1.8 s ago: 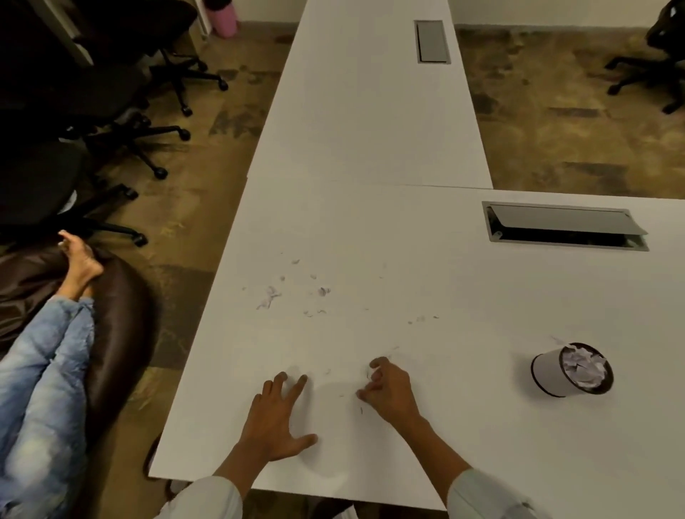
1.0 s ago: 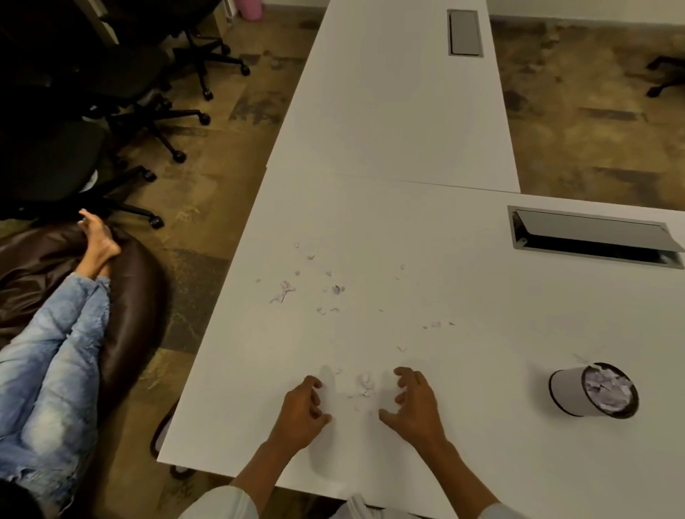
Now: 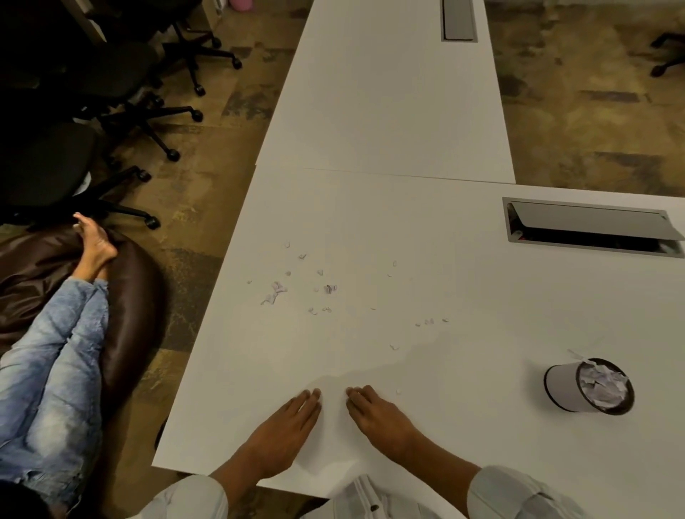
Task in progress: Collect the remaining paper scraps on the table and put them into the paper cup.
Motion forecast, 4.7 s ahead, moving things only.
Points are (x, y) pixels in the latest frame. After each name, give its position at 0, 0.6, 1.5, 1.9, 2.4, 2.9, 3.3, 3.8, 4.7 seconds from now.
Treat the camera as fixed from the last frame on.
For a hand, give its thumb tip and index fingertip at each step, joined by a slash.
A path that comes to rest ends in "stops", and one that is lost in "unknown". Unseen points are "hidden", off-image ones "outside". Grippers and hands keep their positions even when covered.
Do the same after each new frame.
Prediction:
small pile of paper scraps: (389, 395) (451, 432) outside hidden hidden hidden hidden hidden hidden
bunch of torn paper scraps: (304, 289) (304, 289) (304, 289) (304, 289) (304, 289) (304, 289) (307, 285) (303, 268) (379, 346)
left hand: (288, 451)/(313, 398) (285, 449)/(292, 447) (605, 386)/(624, 389) (494, 343)/(498, 316) (321, 355)/(290, 315) (309, 333)/(262, 286) (302, 292)/(266, 257) (309, 258)/(296, 232) (388, 362)/(356, 321)
right hand: (371, 441)/(354, 415) (411, 395)/(409, 389) (664, 392)/(639, 375) (639, 360)/(625, 344) (430, 344)/(451, 315) (358, 322)/(378, 291) (364, 274)/(389, 250) (305, 278)/(302, 245) (382, 349)/(371, 311)

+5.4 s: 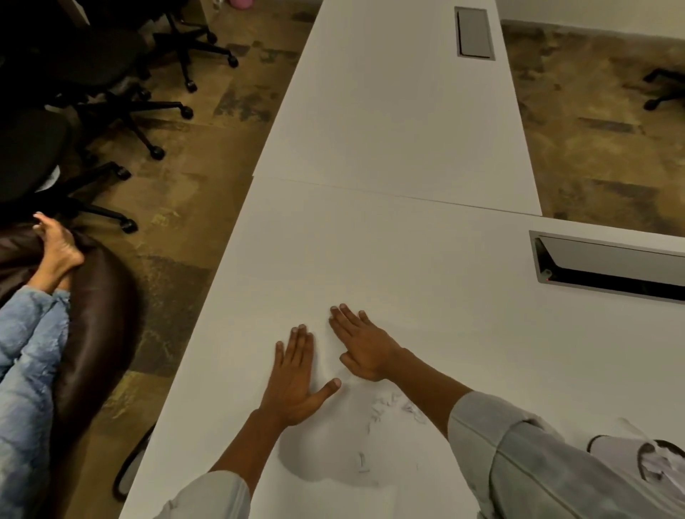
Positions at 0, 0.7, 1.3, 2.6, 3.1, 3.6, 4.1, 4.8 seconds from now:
bunch of torn paper scraps: (390, 409) (414, 431) hidden outside outside hidden hidden hidden
tiny paper bits: hidden hidden hidden hidden hidden hidden (407, 483) (444, 482)
left hand: (337, 379)/(306, 331) (419, 501)/(390, 420) (380, 517)/(383, 472) (656, 460)/(670, 458) (677, 457)/(684, 450) (513, 432)/(505, 397) (379, 513)/(362, 432) outside/(403, 478)
right hand: (343, 352)/(334, 315) (428, 430)/(417, 384) (403, 470)/(387, 427) outside outside (630, 466)/(634, 456) outside/(442, 485) (394, 435)/(387, 390)

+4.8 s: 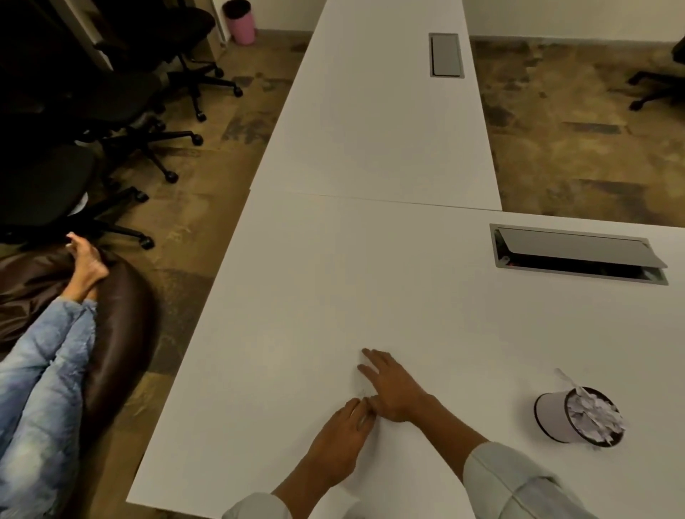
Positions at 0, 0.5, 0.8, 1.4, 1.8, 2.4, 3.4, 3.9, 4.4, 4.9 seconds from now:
tiny paper bits: (404, 428) (426, 425) (439, 424) (615, 411) hidden hidden hidden hidden hidden hidden
left hand: (361, 478)/(374, 430) (345, 477)/(350, 465) (362, 397)/(367, 397) (592, 404)/(601, 406) (570, 385)/(581, 371) (340, 394)/(352, 379) (356, 396)/(370, 393) (482, 400)/(491, 393) (580, 432)/(610, 400) (577, 436)/(613, 398)
right hand: (365, 394)/(361, 359) (403, 489)/(396, 471) (433, 424)/(427, 420) (630, 416)/(623, 411) (670, 427)/(658, 414) (438, 429)/(437, 411) (467, 424)/(462, 413) (622, 416)/(620, 414) (612, 445)/(603, 402) (564, 427)/(564, 407)

